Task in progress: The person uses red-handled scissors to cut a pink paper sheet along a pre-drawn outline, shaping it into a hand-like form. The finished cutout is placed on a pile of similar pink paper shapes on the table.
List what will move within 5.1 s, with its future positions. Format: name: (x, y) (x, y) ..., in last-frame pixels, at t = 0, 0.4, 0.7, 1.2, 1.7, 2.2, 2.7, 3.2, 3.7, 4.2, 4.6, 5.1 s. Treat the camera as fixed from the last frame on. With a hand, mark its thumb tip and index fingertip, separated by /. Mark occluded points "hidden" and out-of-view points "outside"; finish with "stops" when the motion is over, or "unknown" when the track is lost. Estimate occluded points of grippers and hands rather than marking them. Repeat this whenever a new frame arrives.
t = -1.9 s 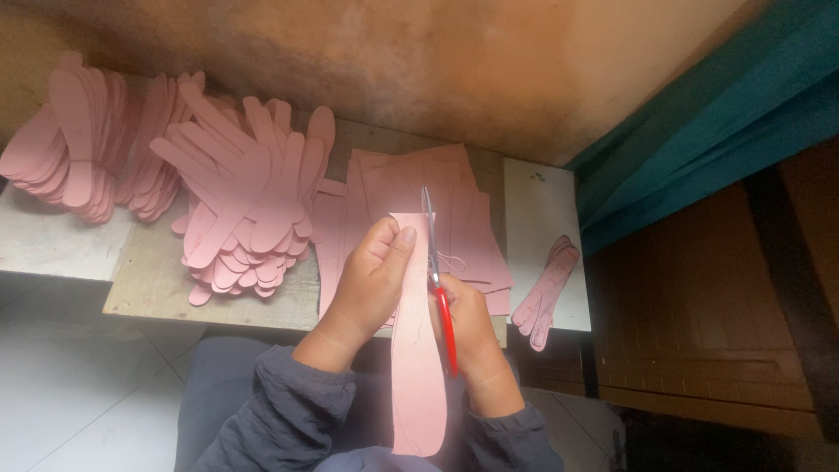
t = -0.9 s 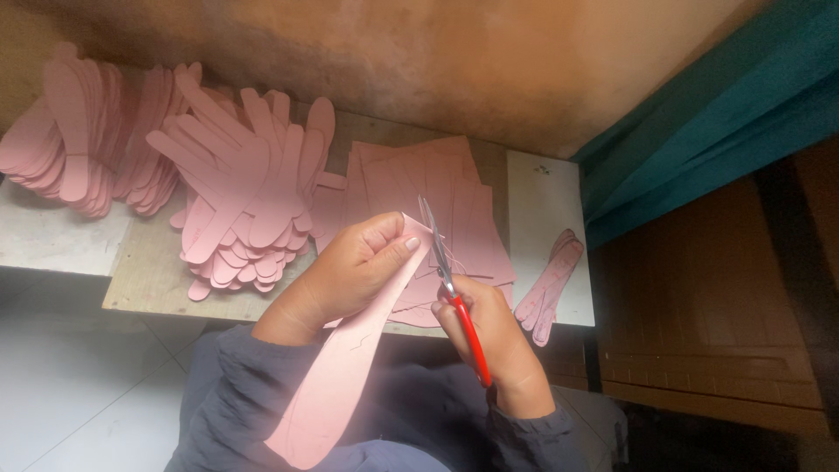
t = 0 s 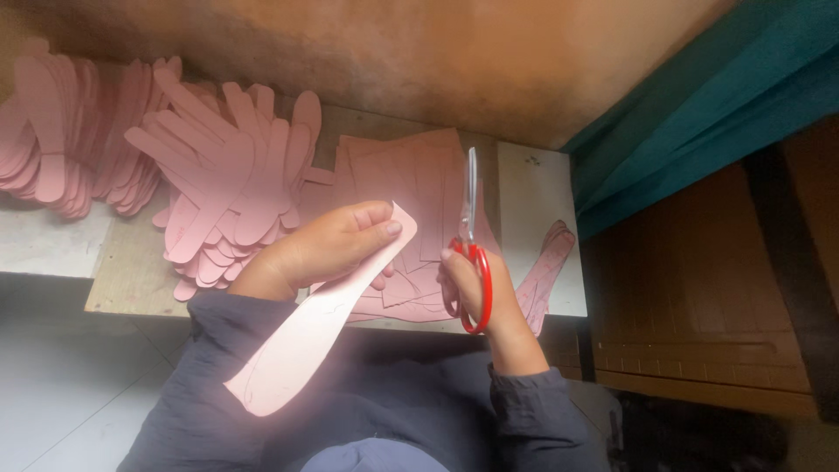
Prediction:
red-handled scissors: (469, 241) (466, 187) (483, 190) (422, 255) (429, 252) (429, 255) (429, 257) (434, 259) (439, 266) (432, 270) (436, 274) (442, 280)
long rounded pink paper cutout: (321, 315) (324, 264) (303, 153) (271, 180) (282, 198) (286, 201) (288, 208) (291, 211) (289, 203) (312, 170) (323, 144) (330, 143)
left hand: (402, 229)/(407, 248) (394, 240)/(402, 225) (403, 219)/(414, 219) (398, 205)/(401, 212) (407, 199)/(378, 244) (408, 199)/(414, 204) (409, 199)/(416, 205) (409, 204)/(418, 211) (408, 208)/(417, 203) (396, 197)/(406, 201) (403, 202)/(410, 219) (408, 205)/(415, 221)
right hand: (446, 251)/(442, 264) (431, 203)/(428, 214) (434, 199)/(432, 202) (392, 282)/(397, 267) (403, 277)/(402, 267) (402, 280)/(406, 268) (410, 277)/(412, 274) (416, 281)/(416, 284) (424, 288)/(426, 292) (418, 287)/(418, 291) (417, 297)/(418, 300) (426, 296)/(424, 302)

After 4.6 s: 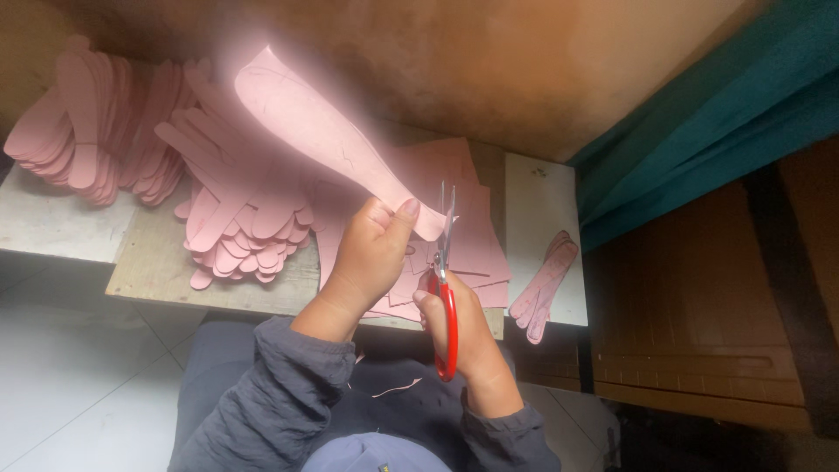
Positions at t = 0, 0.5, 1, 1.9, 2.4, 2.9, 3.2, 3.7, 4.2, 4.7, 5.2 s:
red-handled scissors: (442, 275) (447, 282) (448, 292) (418, 299) (420, 302) (414, 301) (417, 290) (413, 292) (413, 290) (413, 293) (411, 312)
long rounded pink paper cutout: (340, 146) (347, 145) (363, 140) (378, 138) (376, 137) (380, 139) (391, 139) (380, 147) (381, 158) (379, 167) (372, 190)
left hand: (413, 204)/(419, 221) (418, 206)/(424, 223) (417, 214)/(423, 227) (394, 207)/(390, 234) (394, 207)/(387, 233) (389, 207)/(383, 230) (395, 206)/(388, 232) (387, 206)/(383, 234) (389, 212)/(389, 238) (386, 214)/(388, 239) (365, 199)/(370, 231)
right hand: (422, 297)/(423, 300) (431, 297)/(429, 302) (437, 313)/(439, 316) (404, 320)/(404, 329) (409, 322)/(411, 326) (405, 326)/(403, 336) (407, 312)/(403, 320) (401, 310)/(402, 323) (404, 309)/(402, 322) (405, 312)/(407, 325) (397, 334)/(404, 338)

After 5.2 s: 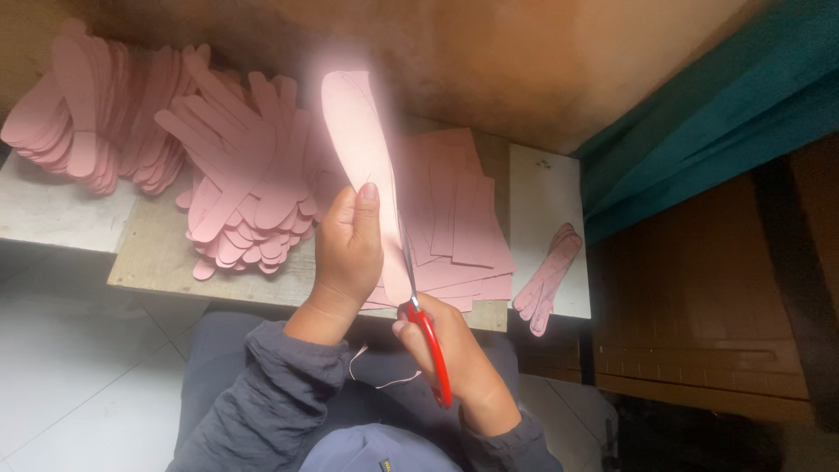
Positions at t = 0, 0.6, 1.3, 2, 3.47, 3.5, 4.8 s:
red-handled scissors: (414, 304) (415, 299) (428, 303) (424, 304) (431, 316) (431, 316) (448, 270)
long rounded pink paper cutout: (376, 181) (372, 177) (388, 189) (382, 191) (387, 214) (387, 214) (403, 159)
left hand: (369, 189)/(374, 222) (366, 184)/(372, 214) (386, 194)/(386, 222) (379, 200)/(384, 228) (376, 203)/(384, 222) (376, 202)/(384, 223) (393, 147)/(400, 173)
right hand: (401, 326)/(407, 330) (407, 317)/(409, 327) (411, 314)/(412, 333) (410, 310)/(412, 327) (406, 313)/(414, 327) (406, 312)/(413, 325) (422, 250)/(422, 264)

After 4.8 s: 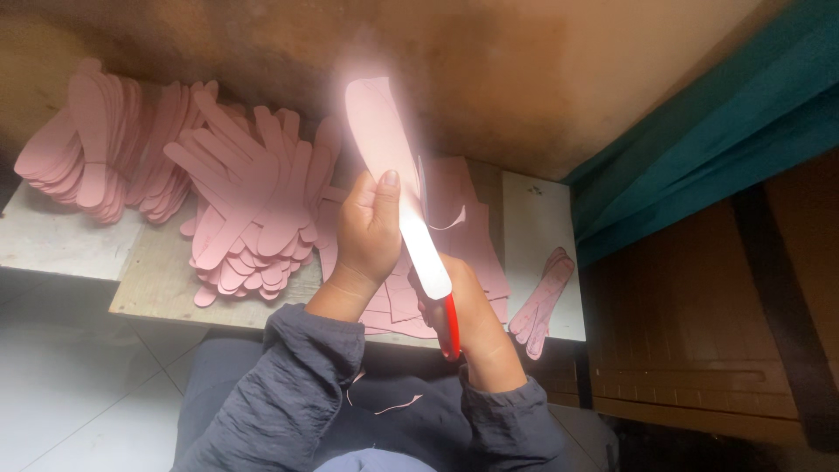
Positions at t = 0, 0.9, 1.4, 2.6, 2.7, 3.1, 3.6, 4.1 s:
red-handled scissors: (446, 294) (435, 306) (435, 290) (416, 286) (415, 286) (423, 282) (428, 288) (428, 294)
long rounded pink paper cutout: (401, 187) (409, 233) (404, 233) (394, 259) (394, 260) (402, 272) (393, 301) (401, 305)
left hand: (392, 177)/(398, 201) (398, 219)/(415, 230) (392, 218)/(410, 226) (371, 206)/(375, 222) (370, 209)/(376, 219) (383, 218)/(384, 235) (389, 234)/(403, 248) (388, 236)/(402, 249)
right hand: (420, 274)/(420, 288) (405, 295)/(405, 301) (412, 296)/(413, 307) (401, 307)/(404, 317) (400, 308)/(404, 318) (407, 298)/(402, 305) (413, 314)/(401, 304) (419, 317)/(403, 314)

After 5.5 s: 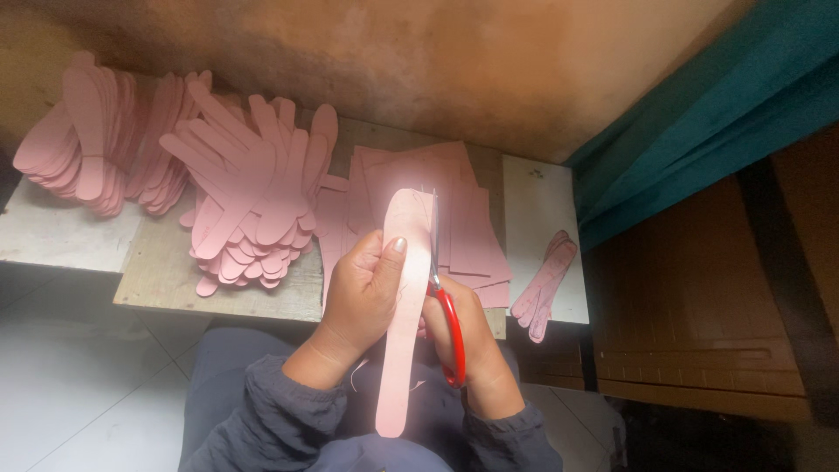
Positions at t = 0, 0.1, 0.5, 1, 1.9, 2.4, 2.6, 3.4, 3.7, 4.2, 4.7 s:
red-handled scissors: (437, 286) (437, 286) (434, 280) (434, 286) (439, 285) (439, 284) (441, 287) (446, 295) (446, 287) (464, 306) (467, 307)
long rounded pink paper cutout: (405, 311) (406, 312) (400, 311) (401, 319) (391, 332) (383, 332) (370, 334) (344, 319) (357, 322) (259, 152) (249, 159)
left hand: (403, 244)/(413, 257) (402, 245)/(412, 259) (394, 245)/(408, 258) (402, 254)/(412, 266) (403, 262)/(416, 270) (401, 260)/(416, 265) (398, 267)/(415, 270) (388, 267)/(391, 285) (390, 278)/(398, 288) (253, 136)/(243, 133) (283, 190)/(224, 143)
right hand: (424, 297)/(411, 303) (425, 296)/(413, 307) (422, 290)/(415, 288) (423, 297)/(410, 303) (428, 301)/(419, 307) (425, 296)/(420, 308) (426, 301)/(423, 306) (438, 311)/(444, 325) (436, 303)/(443, 321) (452, 317)/(456, 328) (455, 319)/(457, 329)

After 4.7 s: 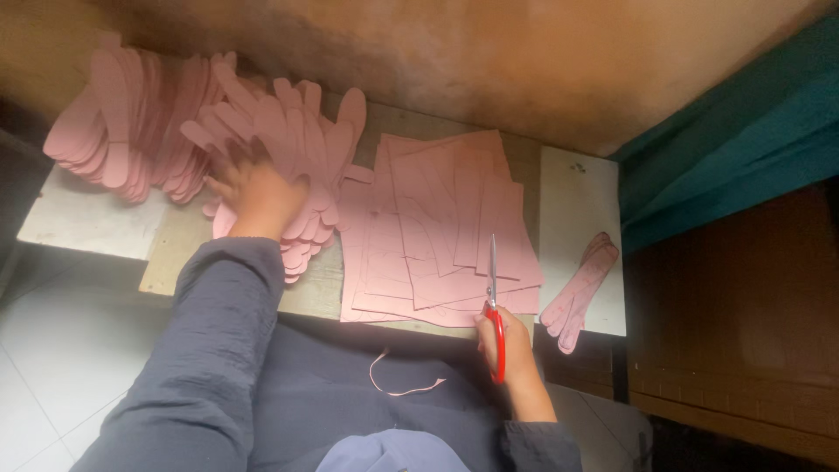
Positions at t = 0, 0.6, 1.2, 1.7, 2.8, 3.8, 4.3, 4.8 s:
red-handled scissors: (493, 305) (505, 310) (504, 318) (534, 286) (531, 278) (535, 296) (595, 306) (514, 289)
long rounded pink paper cutout: (273, 148) (260, 166) stops
rectangular pink paper piece: (499, 227) (499, 227) (503, 221) (468, 217) (443, 298) (492, 243) (572, 254) (569, 256)
rectangular pink paper strip: (469, 206) (469, 206) (469, 206) (469, 206) (469, 206) (469, 206) (469, 206) (452, 194)
left hand: (309, 177)/(251, 127) (480, 254)/(443, 224) (500, 259)/(467, 225) (417, 241)/(427, 224) (409, 273)/(421, 273) (416, 254)/(419, 271) (486, 251)/(448, 226) (435, 216)/(436, 212)
right hand: (479, 318)/(480, 328) (489, 322)/(483, 334) (488, 326)/(475, 329) (502, 288)/(498, 294) (488, 286)/(494, 277) (489, 300)/(503, 299) (565, 308)/(584, 302) (489, 296)/(500, 297)

